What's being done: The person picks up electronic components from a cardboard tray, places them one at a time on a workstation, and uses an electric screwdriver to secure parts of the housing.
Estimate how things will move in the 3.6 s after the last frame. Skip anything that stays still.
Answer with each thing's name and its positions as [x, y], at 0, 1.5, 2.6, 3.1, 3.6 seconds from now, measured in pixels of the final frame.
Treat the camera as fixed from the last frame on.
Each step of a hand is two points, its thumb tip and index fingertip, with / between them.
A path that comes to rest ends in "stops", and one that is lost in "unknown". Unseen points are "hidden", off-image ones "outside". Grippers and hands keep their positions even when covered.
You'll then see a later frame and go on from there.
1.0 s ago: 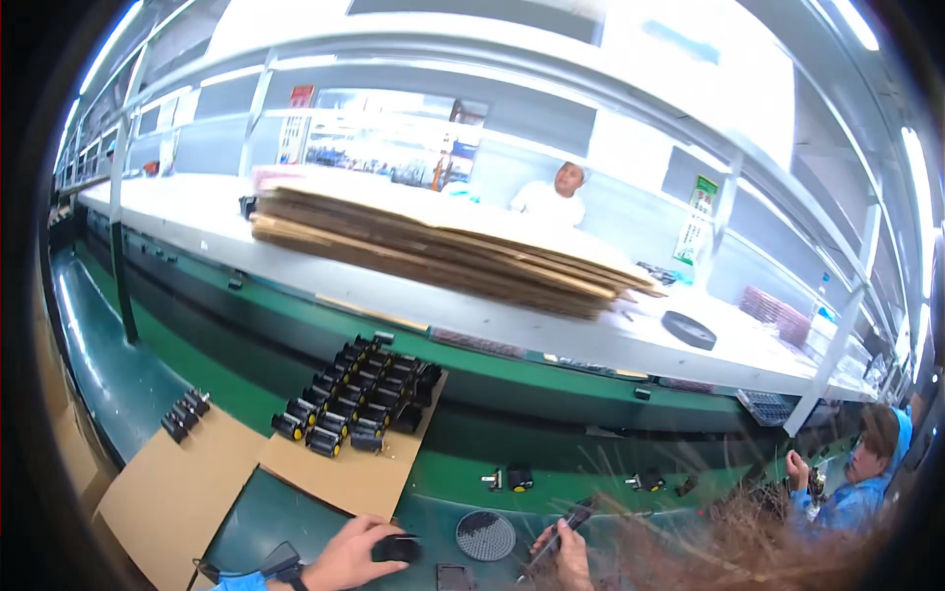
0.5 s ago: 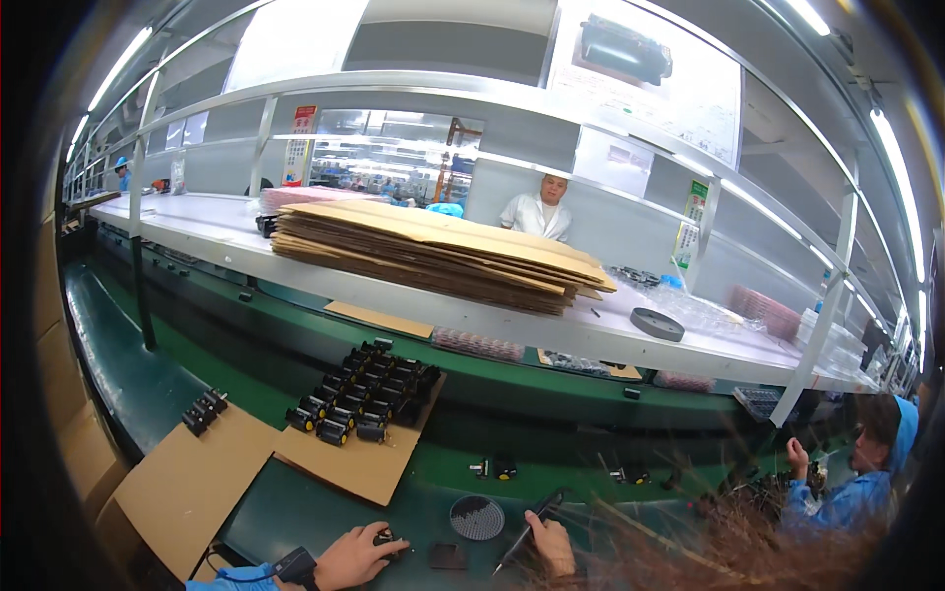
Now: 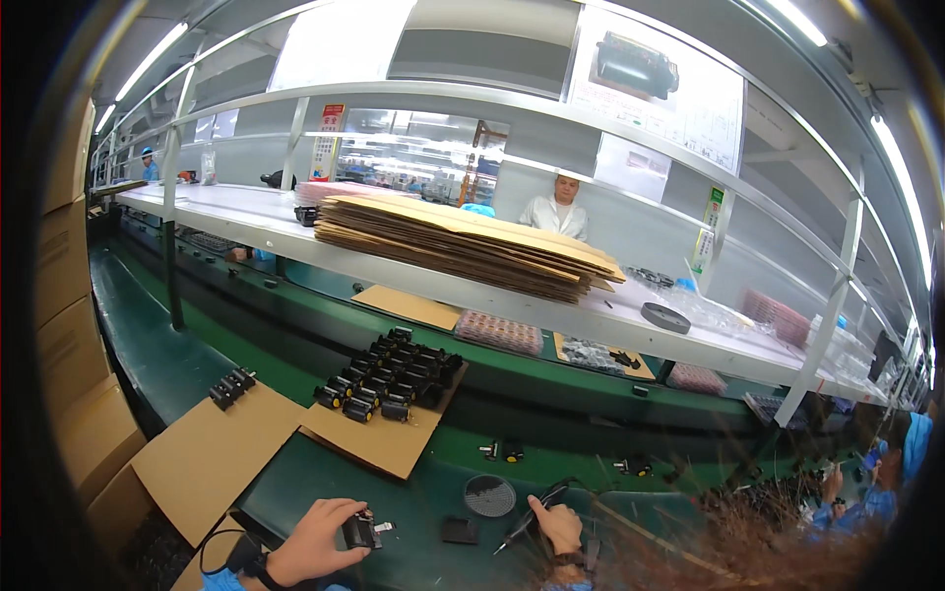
black plastic component housing: [362, 530] [202, 401] stops
left hand: [367, 551]/[361, 505] [218, 438]/[192, 405] [215, 441]/[192, 408] [203, 451]/[179, 415] outside
right hand: [532, 495]/[548, 515] [501, 506]/[518, 492] [554, 572]/[574, 560] [544, 576]/[564, 564] [523, 580]/[542, 562]

